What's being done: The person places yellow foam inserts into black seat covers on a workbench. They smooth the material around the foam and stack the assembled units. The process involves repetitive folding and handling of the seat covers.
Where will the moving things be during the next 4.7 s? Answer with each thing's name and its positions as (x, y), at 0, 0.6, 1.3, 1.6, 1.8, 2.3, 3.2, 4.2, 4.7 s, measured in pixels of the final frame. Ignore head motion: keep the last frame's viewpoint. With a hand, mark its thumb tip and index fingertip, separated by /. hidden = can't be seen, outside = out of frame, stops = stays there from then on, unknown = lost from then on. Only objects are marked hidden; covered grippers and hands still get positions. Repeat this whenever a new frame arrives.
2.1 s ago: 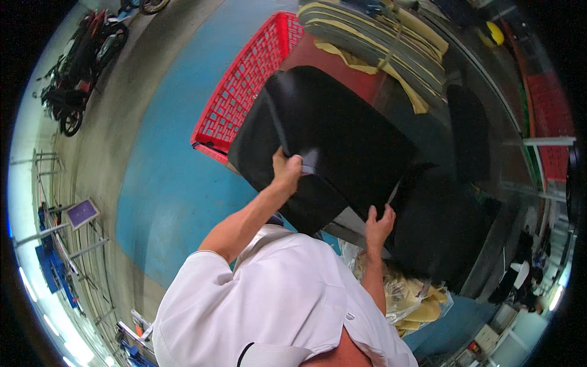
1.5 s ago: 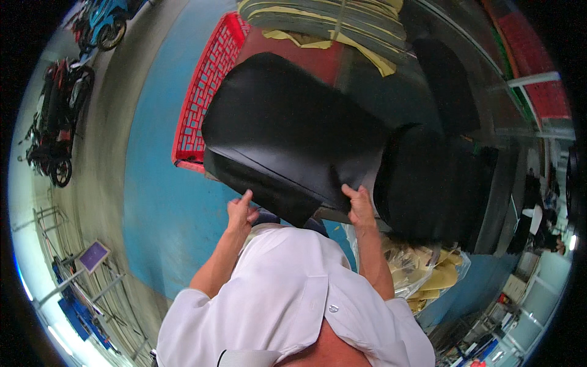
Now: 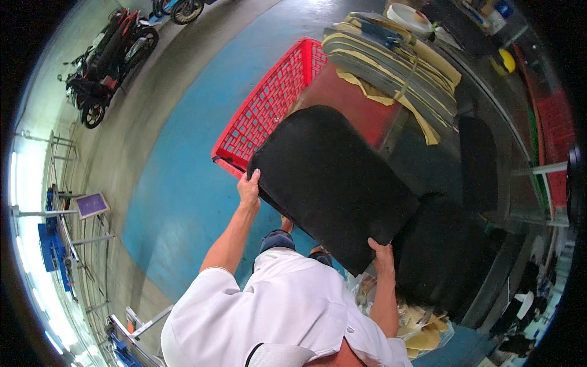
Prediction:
black seat cover sheets: (332, 188) (329, 186) (332, 184) (333, 185) (331, 186) (329, 187) (329, 188) (337, 185) (456, 239)
left hand: (257, 172)/(256, 170) (266, 177)/(266, 178) (271, 164)/(269, 167) (279, 164)/(277, 168) (272, 173)/(268, 179) (258, 169)/(250, 171) (257, 169)/(247, 162) (253, 158)/(257, 151) (365, 190)/(367, 181)
right hand: (369, 240)/(376, 229) (373, 235)/(381, 232) (371, 234)/(380, 228) (372, 234)/(380, 228) (373, 234)/(379, 228) (373, 235)/(380, 230) (371, 235)/(378, 228) (369, 241)/(373, 239) (471, 302)/(475, 297)

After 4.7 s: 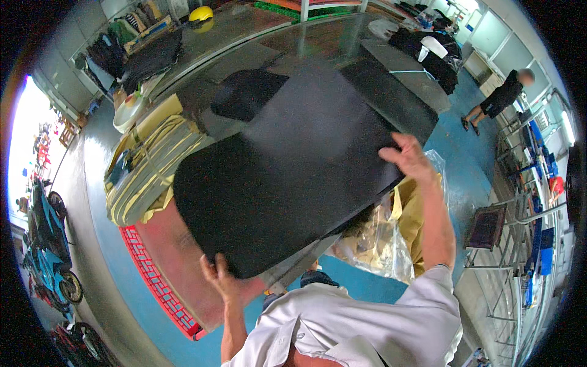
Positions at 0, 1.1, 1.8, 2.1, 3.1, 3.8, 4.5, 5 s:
black seat cover sheets: (289, 174) (327, 169) (323, 169) (327, 171) (320, 169) (269, 223) (229, 255) (228, 253)
left hand: (219, 257)/(213, 252) (286, 215)/(284, 221) (282, 209)/(284, 218) (284, 209)/(284, 215) (292, 212)/(285, 211) (216, 269)/(218, 264) (181, 298)/(187, 294) (187, 305)/(176, 298)
right hand: (379, 154)/(377, 145) (393, 148)/(399, 147) (387, 150)/(388, 153) (390, 153)/(390, 155) (391, 151)/(391, 153) (348, 201)/(348, 199) (299, 239)/(307, 226) (317, 216)/(318, 217)

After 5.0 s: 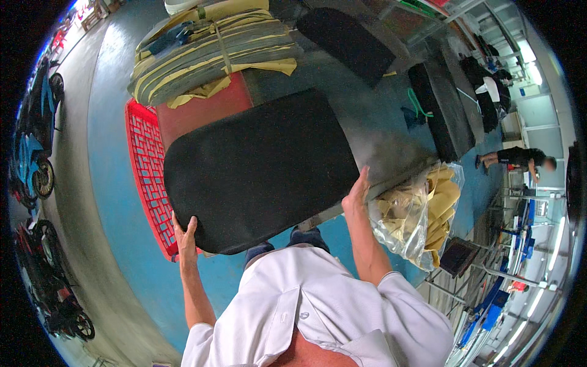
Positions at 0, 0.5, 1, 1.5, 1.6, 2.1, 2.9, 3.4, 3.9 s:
black seat cover sheets: (261, 172) (259, 172) (258, 171) (257, 165) (262, 166) (249, 161) stops
left hand: (194, 217)/(179, 206) (194, 217)/(177, 209) (184, 215)/(182, 211) (179, 211)/(173, 209) (179, 207)/(167, 203) (392, 189)/(384, 185) (424, 200)/(419, 199) (410, 195)/(411, 187) (234, 279)/(237, 276)
right hand: (366, 171)/(359, 172) (342, 155)/(349, 149) (330, 157)/(339, 152) (326, 156)/(339, 150) (328, 158)/(343, 150) (445, 164)/(456, 159) (380, 195)/(379, 188) (386, 192)/(385, 182) (418, 191)/(416, 188)

